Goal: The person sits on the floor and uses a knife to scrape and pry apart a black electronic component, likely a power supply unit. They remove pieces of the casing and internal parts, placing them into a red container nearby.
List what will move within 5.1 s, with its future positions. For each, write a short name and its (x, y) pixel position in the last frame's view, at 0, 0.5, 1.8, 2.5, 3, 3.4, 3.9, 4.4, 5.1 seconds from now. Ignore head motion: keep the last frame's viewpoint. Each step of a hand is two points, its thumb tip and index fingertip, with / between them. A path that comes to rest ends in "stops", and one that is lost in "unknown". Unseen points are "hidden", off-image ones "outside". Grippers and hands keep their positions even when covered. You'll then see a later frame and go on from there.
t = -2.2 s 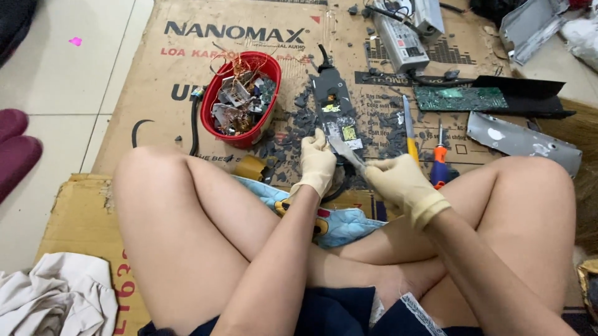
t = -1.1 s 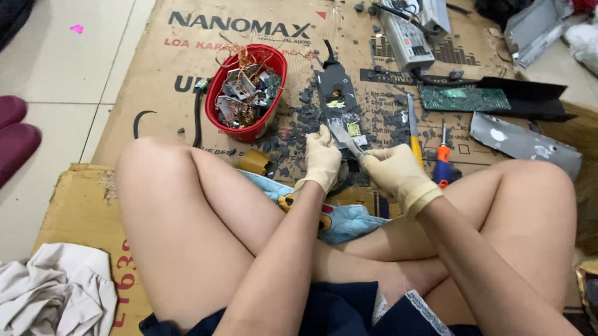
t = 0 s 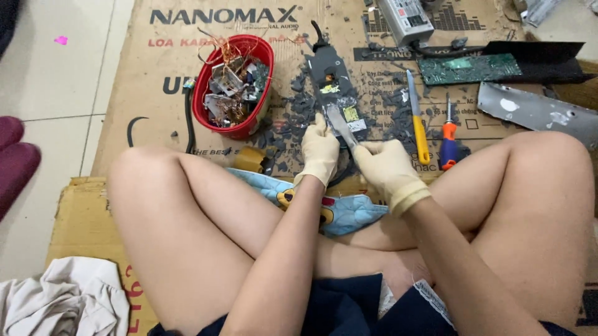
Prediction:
black potted power supply board: (334, 95) (335, 100) (338, 91) (338, 90) (324, 98) (322, 99) stops
gray metal scraper: (355, 147) (358, 140) (390, 120) stops
yellow-handled knife: (417, 115) (417, 115) (420, 115) (434, 99) (348, 151) (350, 149) (344, 133) (344, 127) (333, 137)
left hand: (328, 129)/(321, 115) (326, 124)/(323, 121) (349, 125)/(323, 122) (342, 127)/(320, 109) (315, 144)/(288, 116) (313, 144)/(289, 119) stops
right hand: (356, 152)/(357, 149) (362, 146)/(361, 142) (435, 121)/(435, 146) (431, 105)/(433, 110) (347, 155)/(339, 142) (347, 154)/(343, 141) (340, 135)/(336, 120) (340, 122)/(339, 109) (331, 137)/(329, 113)

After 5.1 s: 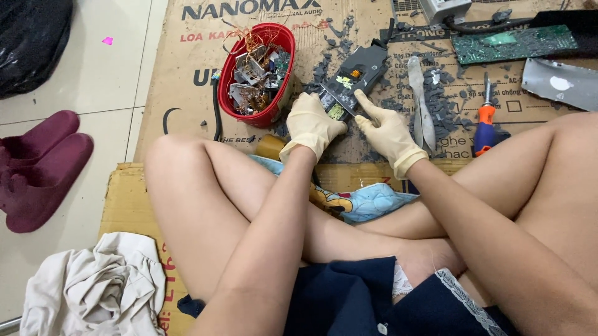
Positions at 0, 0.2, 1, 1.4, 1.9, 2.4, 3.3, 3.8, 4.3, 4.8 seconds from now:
black potted power supply board: (349, 85) (351, 84) (348, 83) (350, 82) (351, 79) (351, 82) (361, 90) stops
yellow-handled knife: (362, 120) (370, 114) (410, 97) (374, 127) (386, 114) (368, 105) (402, 96) (406, 140) (383, 137) (387, 131)
left hand: (344, 130)/(318, 108) (344, 130)/(319, 108) (344, 130)/(319, 108) (348, 131)/(325, 110) (346, 127)/(322, 106) (346, 132)/(325, 113) (356, 134)/(335, 121) (367, 139)/(333, 121) (363, 142)/(334, 119) (361, 139)/(333, 119)
right hand: (359, 121)/(357, 95) (365, 119)/(359, 94) (395, 91)/(392, 102) (373, 131)/(368, 115) (387, 119)/(381, 102) (369, 114)/(359, 97) (404, 106)/(401, 90) (405, 146)/(400, 144) (381, 141)/(379, 125) (386, 135)/(379, 114)

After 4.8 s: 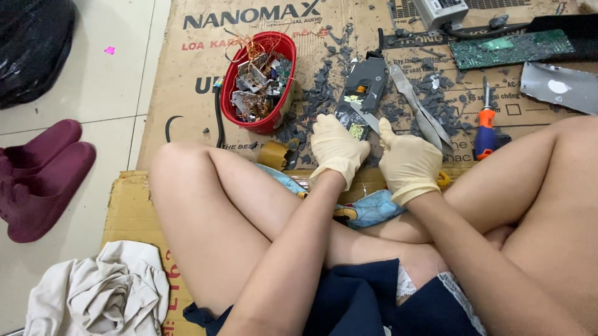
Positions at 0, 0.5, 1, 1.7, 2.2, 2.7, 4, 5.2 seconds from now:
yellow-handled knife: (386, 136) (388, 134) (387, 131) (398, 109) (388, 59) (382, 136) (379, 126) (399, 131)
right hand: (386, 140)/(378, 120) (385, 142)/(382, 124) (383, 137)/(381, 120) (393, 117)/(381, 86) (383, 61)/(388, 53) (383, 138)/(385, 141) (367, 129)/(378, 128) (397, 134)/(407, 145)

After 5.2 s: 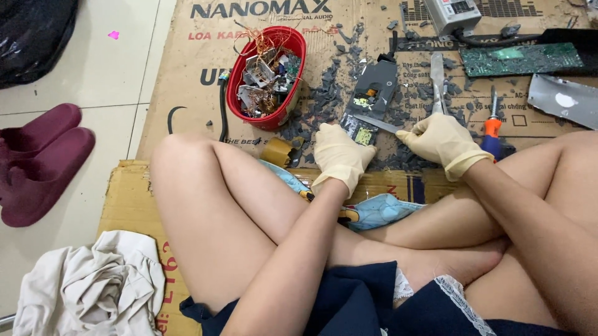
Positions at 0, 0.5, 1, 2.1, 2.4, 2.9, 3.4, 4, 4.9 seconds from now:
yellow-handled knife: (406, 133) (399, 126) (391, 125) (415, 121) (412, 129) (401, 122) (408, 123) (403, 120) (417, 111)
left hand: (372, 150)/(338, 133) (373, 151)/(336, 132) (372, 152)/(334, 132) (373, 147)/(331, 129) (369, 149)/(341, 135) (373, 143)/(332, 124) (365, 143)/(333, 129) (361, 148)/(331, 129) (359, 149)/(332, 129)
right hand: (403, 136)/(412, 148) (390, 130)/(400, 136) (386, 128)/(390, 128) (410, 119)/(419, 133) (413, 132)/(424, 149) (401, 129)/(406, 128) (402, 129)/(408, 125) (393, 126)/(402, 118) (416, 112)/(424, 129)

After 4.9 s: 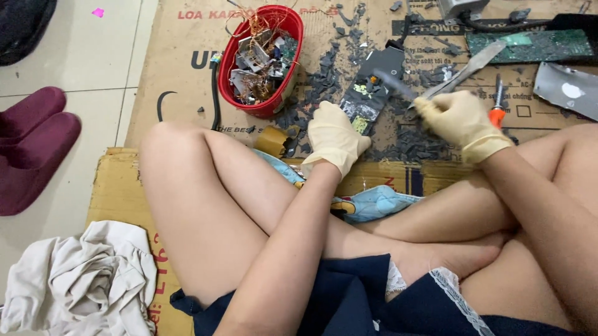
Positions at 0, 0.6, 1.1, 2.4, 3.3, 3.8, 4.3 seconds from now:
yellow-handled knife: (420, 101) (417, 111) (408, 105) (394, 83) (406, 54) (459, 53) (435, 89)
left hand: (360, 140)/(333, 119) (359, 138)/(334, 127) (357, 139)/(334, 119) (360, 141)/(333, 119) (361, 139)/(335, 123) (374, 94)/(378, 104) (363, 123)/(332, 107)
right hand: (419, 102)/(427, 120) (414, 113)/(429, 125) (402, 109)/(414, 108) (370, 101)/(391, 94) (409, 52)/(413, 66) (446, 60)/(438, 59) (434, 95)/(435, 99)

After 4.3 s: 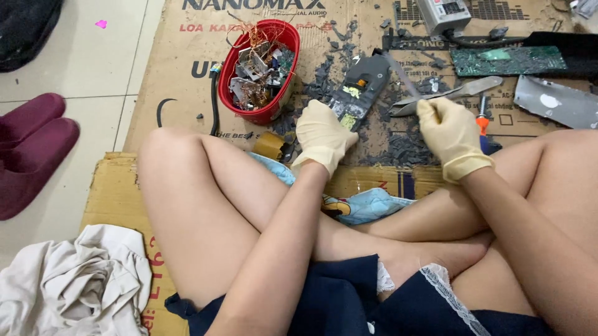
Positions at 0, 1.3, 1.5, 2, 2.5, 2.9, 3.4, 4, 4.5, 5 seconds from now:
yellow-handled knife: (421, 101) (395, 129) (392, 125) (387, 116) (430, 63) (400, 122) (396, 120) (388, 105) (403, 81) (396, 128)
right hand: (420, 106)/(422, 110) (395, 135)/(401, 134) (391, 132)/(394, 127) (387, 123)/(388, 114) (423, 58)/(436, 68) (403, 129)/(408, 135) (395, 128)/(401, 128) (381, 111)/(392, 108) (404, 82)/(405, 101) (398, 134)/(403, 142)

